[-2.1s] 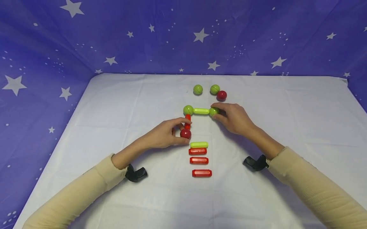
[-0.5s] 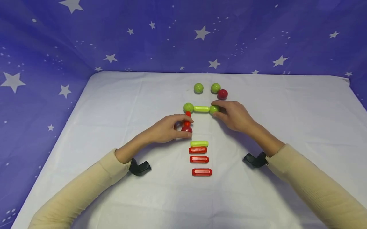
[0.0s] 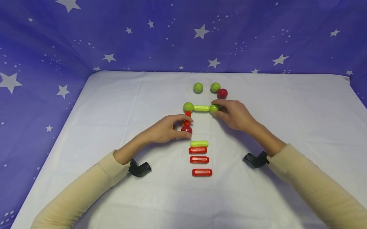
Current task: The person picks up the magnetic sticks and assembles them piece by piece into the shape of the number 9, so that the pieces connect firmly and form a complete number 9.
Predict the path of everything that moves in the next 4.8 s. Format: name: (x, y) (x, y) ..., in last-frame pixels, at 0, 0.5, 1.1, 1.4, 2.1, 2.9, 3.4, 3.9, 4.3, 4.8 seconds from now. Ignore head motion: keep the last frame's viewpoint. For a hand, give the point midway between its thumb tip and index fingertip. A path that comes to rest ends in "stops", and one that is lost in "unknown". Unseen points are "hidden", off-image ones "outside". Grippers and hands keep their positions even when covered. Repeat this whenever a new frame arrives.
lime green magnetic stick: (199, 144) (199, 144) (199, 144) (199, 143) (208, 138) (203, 134) (200, 133) stops
right hand: (213, 109) (215, 111) (202, 141) (202, 142) (209, 140) (204, 135) stops

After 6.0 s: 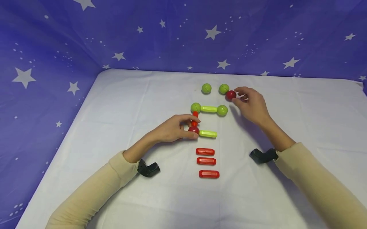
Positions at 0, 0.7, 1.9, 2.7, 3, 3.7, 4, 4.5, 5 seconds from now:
red magnetic ball: (231, 95) (231, 95) (233, 103) (227, 119) (225, 127) (224, 134) stops
right hand: (234, 95) (231, 94) (231, 103) (225, 119) (223, 128) (221, 137) stops

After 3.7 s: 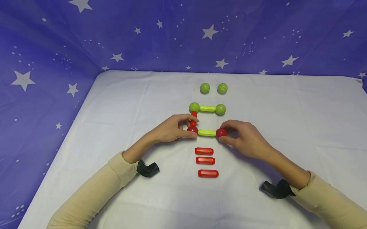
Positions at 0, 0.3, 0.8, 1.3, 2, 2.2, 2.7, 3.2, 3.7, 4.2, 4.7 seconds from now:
red magnetic stick: (204, 151) (204, 151) (204, 151) (204, 151) (204, 151) (204, 151) (204, 151) (214, 151) (225, 151) (226, 142) (230, 128)
right hand: (220, 137) (220, 136) (220, 135) (220, 136) (213, 143) (208, 148) (205, 153) (215, 154) (225, 154) (225, 145) (230, 130)

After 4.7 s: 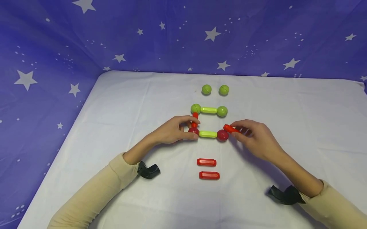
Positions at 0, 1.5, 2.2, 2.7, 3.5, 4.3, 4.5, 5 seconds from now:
red magnetic stick: (232, 130) (224, 122) stops
right hand: (232, 132) (222, 119) (221, 120) (220, 121) (219, 122) (220, 122) (221, 123) (225, 130)

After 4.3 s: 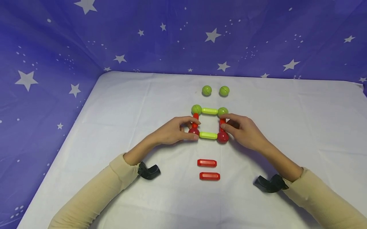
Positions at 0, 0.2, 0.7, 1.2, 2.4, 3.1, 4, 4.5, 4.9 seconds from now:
red magnetic stick: (207, 163) (207, 163) (207, 163) (207, 163) (207, 163) (219, 160) (222, 160) stops
right hand: (220, 123) (221, 124) (225, 131) (221, 145) (209, 164) (220, 162) (219, 162) (218, 161) (220, 159)

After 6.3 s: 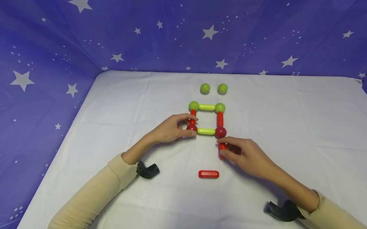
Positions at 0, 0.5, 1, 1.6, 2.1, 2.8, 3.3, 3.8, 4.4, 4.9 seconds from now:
right hand: (218, 151) (218, 148) (216, 149) (216, 150) (218, 149) (219, 145) (230, 98) (223, 87) (223, 89) (225, 90)

